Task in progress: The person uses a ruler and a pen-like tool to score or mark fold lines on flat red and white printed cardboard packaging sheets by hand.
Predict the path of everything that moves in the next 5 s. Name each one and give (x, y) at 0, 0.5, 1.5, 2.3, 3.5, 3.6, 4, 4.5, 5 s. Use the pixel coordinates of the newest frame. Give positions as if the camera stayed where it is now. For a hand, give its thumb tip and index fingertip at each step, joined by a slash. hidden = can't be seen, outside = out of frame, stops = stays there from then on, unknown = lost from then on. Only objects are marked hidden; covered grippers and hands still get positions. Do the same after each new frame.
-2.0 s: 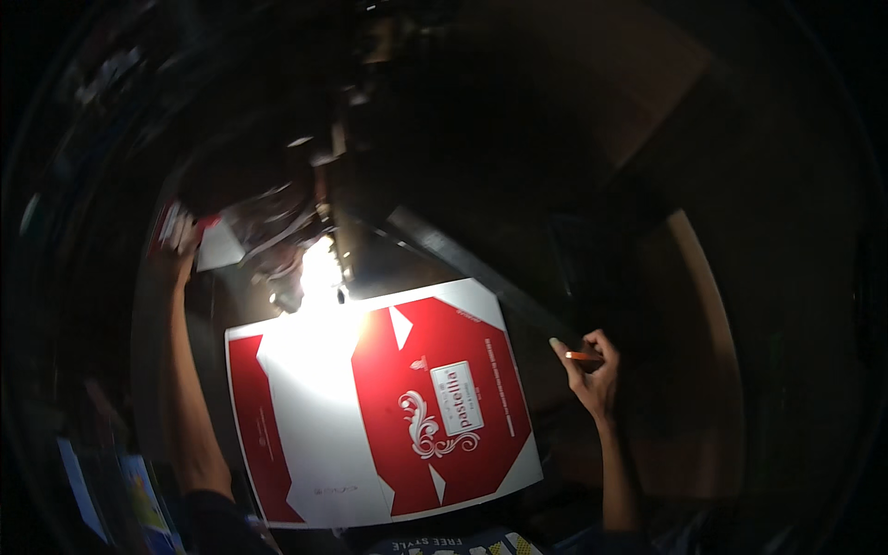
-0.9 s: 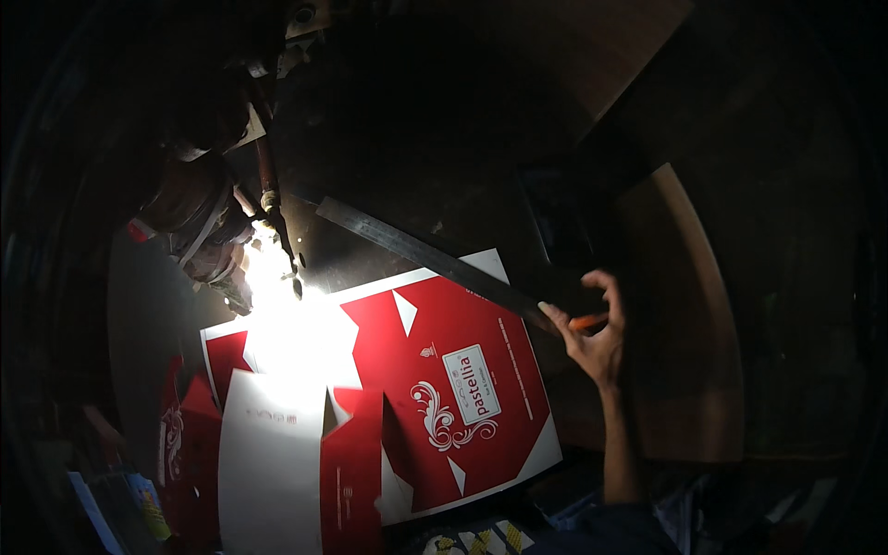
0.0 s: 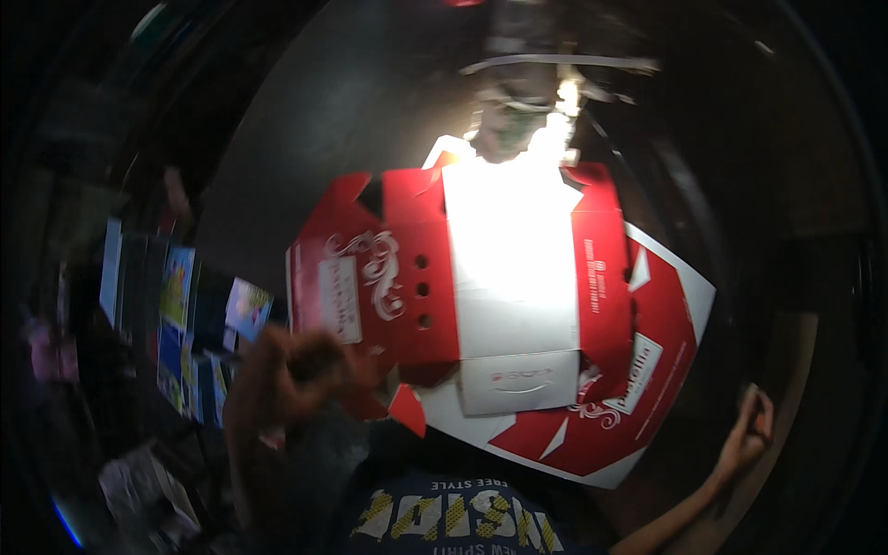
steel ruler: (673, 264) (581, 350) (612, 291) (528, 238) (383, 272) (374, 272) (377, 290) (386, 298) (391, 299)
orange and white pen: (716, 376) (730, 383) (758, 370) (720, 332) (611, 238) (586, 244) (582, 251) (603, 247) (612, 243)
die-cut red and white box blank: (465, 284) (469, 262) (378, 270) (300, 240) (264, 218) (267, 218) (247, 217) stops
left hand: (366, 396)/(357, 353) (458, 351)/(423, 186) (313, 246)/(304, 209) (274, 322)/(270, 322) (296, 294)/(294, 254) (298, 300)/(299, 263) (295, 304)/(295, 274) stops
right hand: (748, 393)/(751, 387) (707, 369)/(731, 355) (742, 358)/(756, 350) (685, 302)/(708, 331) (570, 238)/(593, 208) (533, 226)/(561, 198) (546, 242)/(553, 233) (564, 246)/(580, 236) (572, 243)/(592, 238)

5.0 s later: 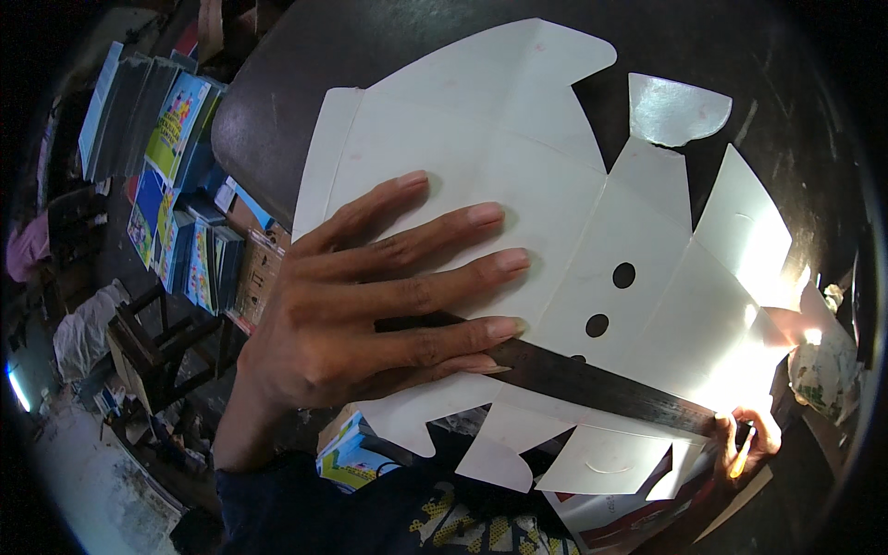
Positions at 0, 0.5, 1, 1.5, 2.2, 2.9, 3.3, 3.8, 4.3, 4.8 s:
steel ruler: (580, 383) (580, 385) (575, 392) (575, 399) (565, 370) (650, 334) (687, 387) (681, 382) (654, 382) (654, 382)
orange and white pen: (745, 447) (746, 447) (745, 456) (740, 454) (733, 444) (723, 470) (687, 505) (700, 497) (722, 488) (775, 450)
die-cut red and white box blank: (610, 315) (610, 314) (624, 314) (624, 312) (607, 325) outside (659, 55) (724, 94) stops
rectangular red and white printed sheet: (610, 516) (610, 516) (610, 516) (610, 516) (610, 516) (610, 516) (610, 516) (657, 385) (620, 343) (620, 343)
left hand: (465, 371)/(506, 335) (462, 374)/(502, 338) (455, 370)/(492, 334) (434, 365)/(468, 330) (433, 342)/(462, 312) (201, 125)/(204, 77) (475, 22)/outside (645, 373)/(719, 287) (476, 328)/(441, 276) (513, 323)/(488, 294)
right hand: (726, 411)/(737, 418) (723, 416)/(735, 420) (724, 423)/(736, 424) (713, 418)/(729, 419) (709, 407)/(727, 412) (724, 438)/(723, 447) (693, 477)/(689, 487) (705, 472)/(703, 483) (738, 465)/(746, 467) (781, 432)/(763, 432)

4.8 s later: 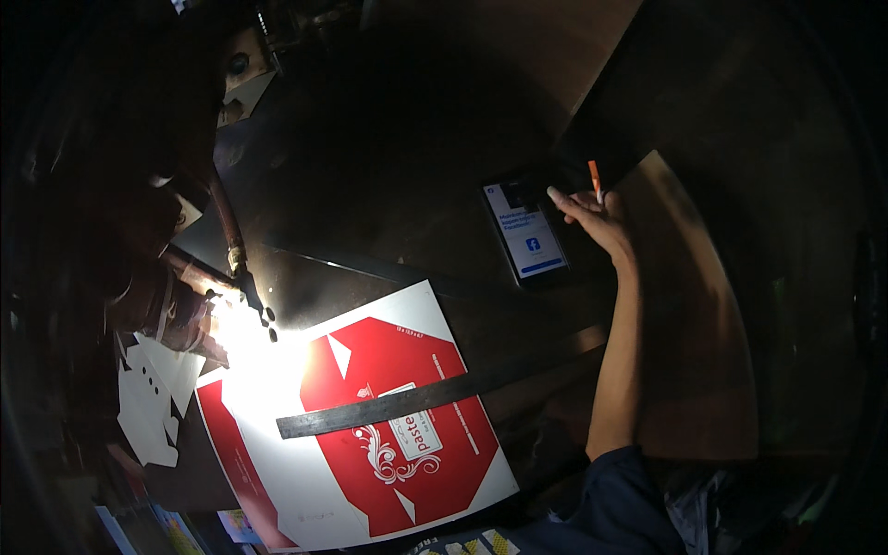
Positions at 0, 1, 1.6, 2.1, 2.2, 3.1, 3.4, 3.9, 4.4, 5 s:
steel ruler: (455, 387) (455, 387) (455, 387) (451, 365) (448, 374) (446, 403) (453, 406) (455, 410) stops
orange and white pen: (598, 187) (563, 299) (546, 300) (532, 301) (521, 304) (498, 379) (506, 377) stops
left hand: (303, 486)/(299, 484) outside (324, 431)/(254, 382) (308, 428)/(289, 392) (313, 430)/(309, 404) (309, 432)/(306, 411) (313, 433)/(311, 414) stops
right hand: (560, 187)/(572, 214) (549, 324)/(545, 286) (558, 312)/(566, 299) (496, 310)/(519, 306) (493, 317)/(514, 307) (460, 371)/(460, 339) (469, 372)/(469, 340) (475, 373)/(473, 340) stops

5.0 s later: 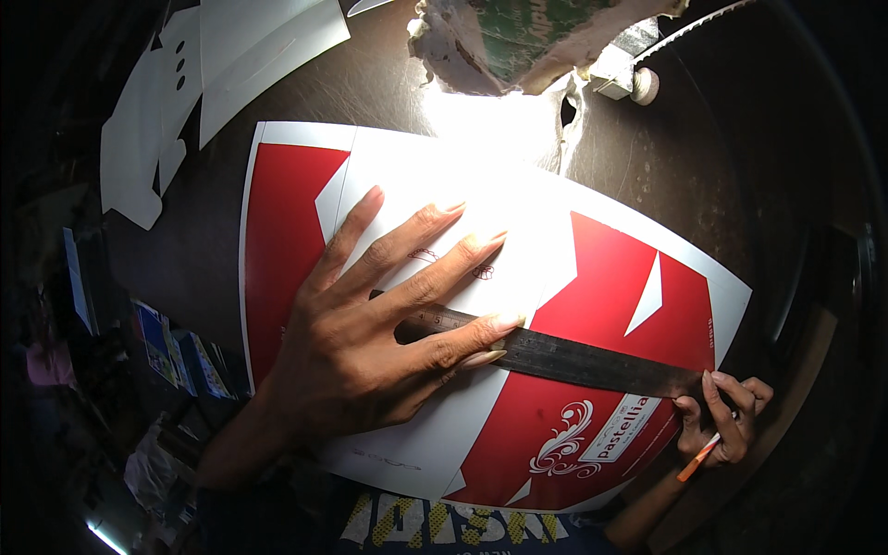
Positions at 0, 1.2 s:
steel ruler: (574, 362) (550, 349)
orange and white pen: (708, 447) (723, 348)
left hand: (471, 355)/(494, 331) (455, 329)/(481, 304)
right hand: (678, 398)/(706, 379) (633, 352)/(664, 346)

